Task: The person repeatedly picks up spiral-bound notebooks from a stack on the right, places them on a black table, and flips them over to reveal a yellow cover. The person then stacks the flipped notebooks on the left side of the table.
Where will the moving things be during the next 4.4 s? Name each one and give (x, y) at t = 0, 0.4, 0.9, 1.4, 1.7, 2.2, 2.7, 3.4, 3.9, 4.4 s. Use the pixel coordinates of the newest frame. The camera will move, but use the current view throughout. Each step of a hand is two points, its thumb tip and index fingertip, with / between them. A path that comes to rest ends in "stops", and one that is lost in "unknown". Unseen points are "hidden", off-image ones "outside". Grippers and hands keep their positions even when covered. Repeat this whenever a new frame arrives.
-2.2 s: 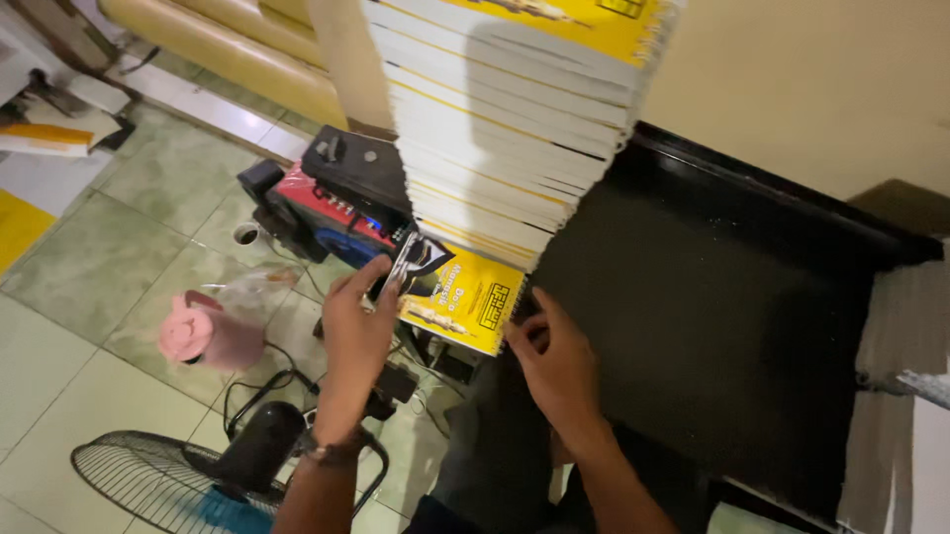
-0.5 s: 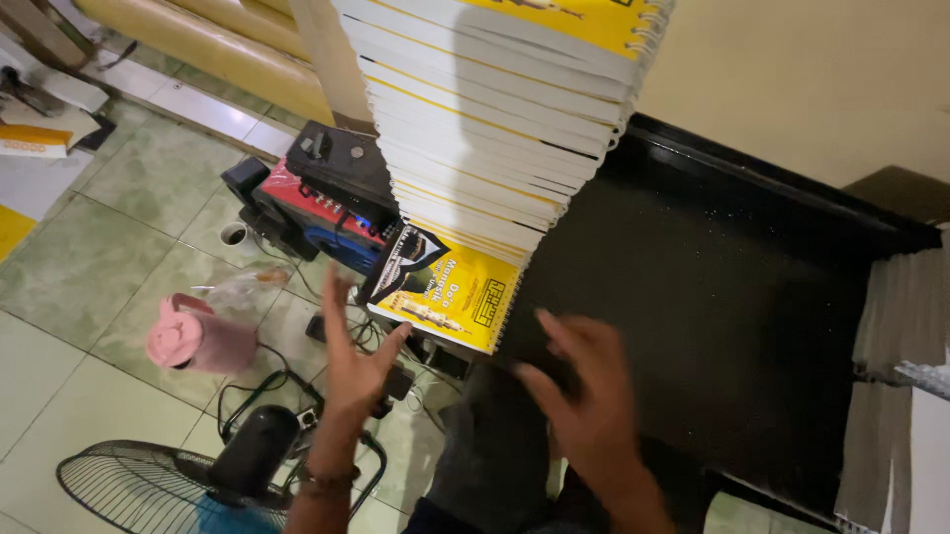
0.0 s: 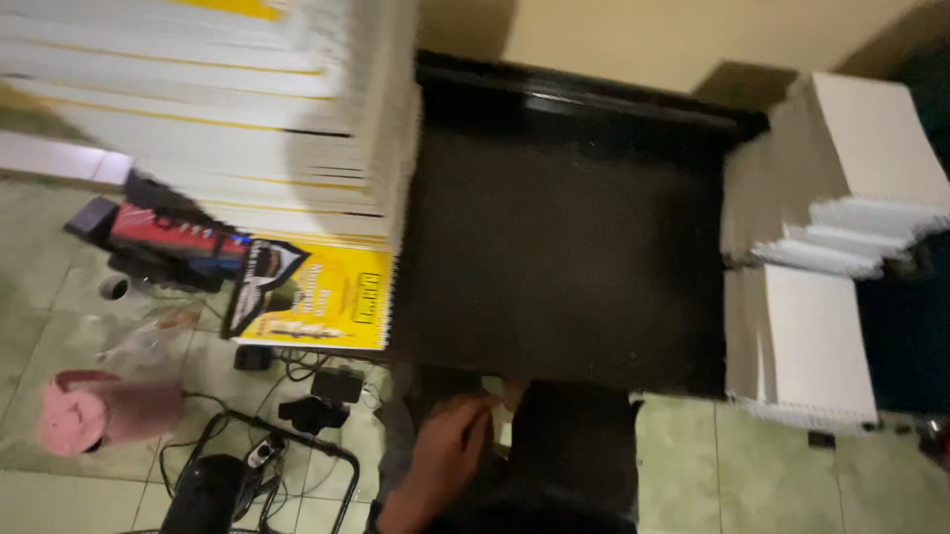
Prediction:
spiral notebook with yellow cover: (816, 343) (816, 343) (816, 343) (809, 336) (597, 339) (568, 305) (569, 317) (598, 280) (592, 264) (581, 241)
left hand: (486, 426)/(492, 419) (517, 452)/(509, 423) (519, 436)/(522, 407) (598, 455)/(621, 438) (626, 380)/(615, 307) (562, 320)/(559, 292) (576, 333)/(587, 299) (572, 293)/(556, 257) (585, 316)/(551, 265) (573, 304)/(546, 230)

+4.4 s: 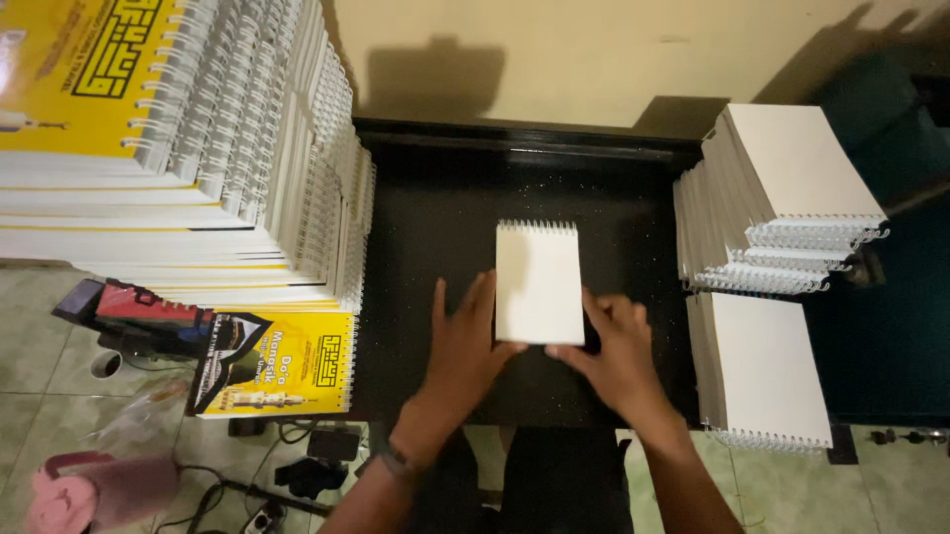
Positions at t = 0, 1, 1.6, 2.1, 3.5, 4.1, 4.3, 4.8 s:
spiral notebook with yellow cover: (539, 283) (540, 209) (539, 208) (541, 213) (542, 210) (539, 290) (555, 310) (564, 338)
left hand: (530, 349)/(497, 278) (532, 259)/(500, 203) (530, 259)/(497, 201) (531, 261)/(494, 204) (531, 259)/(500, 206) (534, 312)/(498, 264) (516, 334)/(474, 272) (580, 440)/(565, 374)
right hand: (554, 353)/(581, 293) (551, 263)/(581, 218) (551, 263)/(580, 222) (552, 265)/(580, 219) (553, 265)/(582, 219) (557, 305)/(579, 289) (580, 337)/(611, 308) (590, 363)/(604, 334)

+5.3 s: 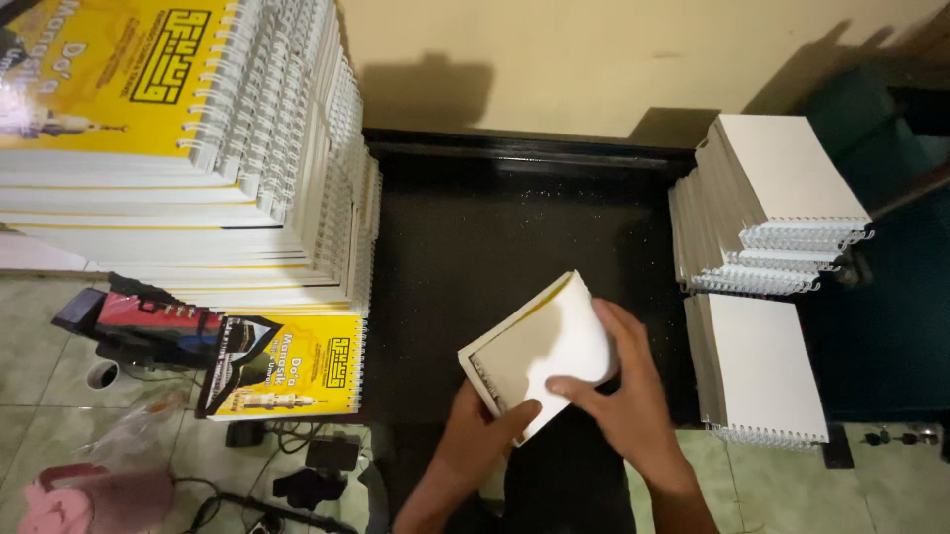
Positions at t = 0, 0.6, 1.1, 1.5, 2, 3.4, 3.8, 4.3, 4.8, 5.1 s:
spiral notebook with yellow cover: (537, 356) (514, 347) (534, 337) (538, 334) (387, 371) (273, 369) stops
left hand: (536, 414)/(520, 380) (473, 389)/(462, 349) (494, 359)/(477, 322) (482, 352)/(480, 331) (312, 412)/(294, 377) (217, 428)/(180, 410) (217, 428)/(191, 409) (191, 450)/(156, 433) (480, 495)/(497, 497) (530, 494)/(553, 499)
right hand: (556, 390)/(599, 310) (603, 352)/(606, 312) (576, 365)/(571, 333) (584, 352)/(585, 335) (465, 379)/(464, 341) (338, 367)/(355, 333) (338, 365)/(355, 333) (359, 374)/(384, 334) (759, 448)/(766, 434) (753, 465)/(760, 447)

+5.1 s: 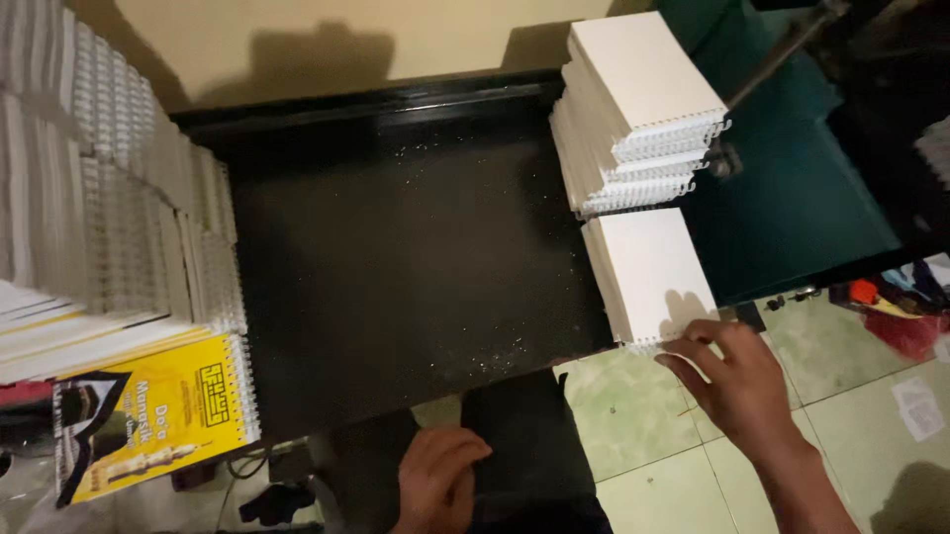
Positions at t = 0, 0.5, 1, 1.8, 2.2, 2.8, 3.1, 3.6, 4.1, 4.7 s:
spiral notebook with yellow cover: (656, 276) (691, 297) (432, 307) (455, 283) (446, 281) (437, 284) (430, 246) (421, 172) stops
left hand: (468, 459)/(490, 457) (466, 432)/(494, 427) (429, 338)/(425, 306) (427, 325)/(408, 284) (402, 327)/(358, 291) (425, 349)/(369, 294) (422, 314)/(385, 257) (417, 232)/(370, 179) stops
right hand: (669, 366)/(671, 349) (769, 271)/(764, 270) (462, 331)/(436, 290) (481, 251)/(461, 217) (461, 215)/(457, 197) (475, 340)/(493, 280) (455, 318)/(475, 249) (436, 235)/(461, 178) (442, 231)/(462, 178) (445, 232)/(464, 179)

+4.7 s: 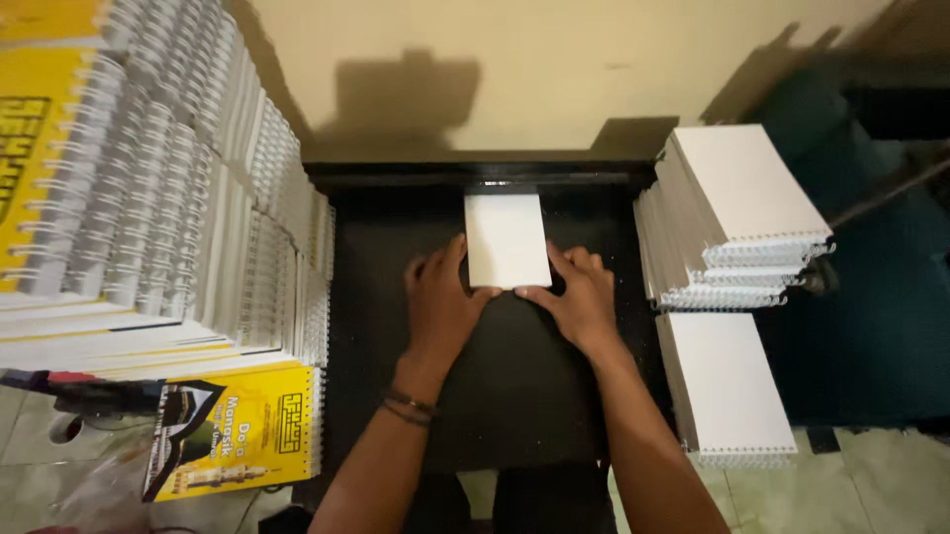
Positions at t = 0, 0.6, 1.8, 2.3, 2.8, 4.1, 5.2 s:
spiral notebook with yellow cover: (508, 239) (507, 242) (506, 241) (506, 240) (505, 244) (486, 391) (492, 385)
left hand: (499, 296)/(462, 243) (500, 293)/(467, 247) (501, 293)/(465, 246) (499, 294)/(465, 250) (496, 307)/(460, 254) (468, 439)/(450, 404) (468, 415)/(442, 390)
right hand: (522, 300)/(547, 251) (524, 302)/(546, 251) (523, 299)/(548, 252) (523, 299)/(546, 248) (520, 300)/(546, 254) (609, 356)/(576, 359) (547, 396)/(550, 381)

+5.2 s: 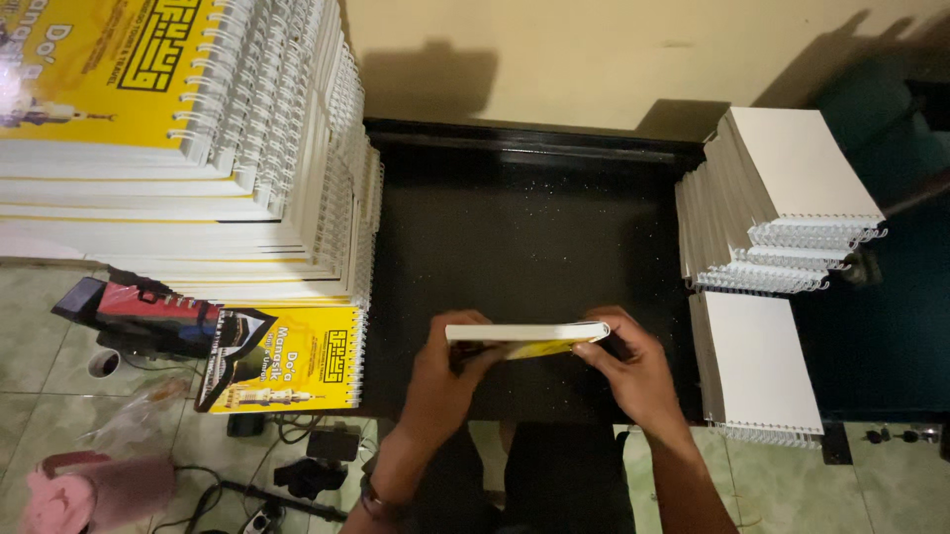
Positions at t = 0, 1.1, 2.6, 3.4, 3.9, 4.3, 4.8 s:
spiral notebook with yellow cover: (527, 338) (474, 351) (278, 356) stops
left hand: (505, 360)/(482, 335) (407, 388)/(381, 327) (234, 418)/(189, 394) (218, 466)/(209, 460) (483, 424)/(510, 405) (513, 377)/(522, 355) (512, 368)/(526, 352)
right hand: (579, 354)/(583, 340) (538, 363)/(545, 335) (324, 421)/(336, 350) (389, 435)/(385, 386) (768, 440)/(779, 425) (769, 460)/(771, 439) (829, 394)/(824, 374)

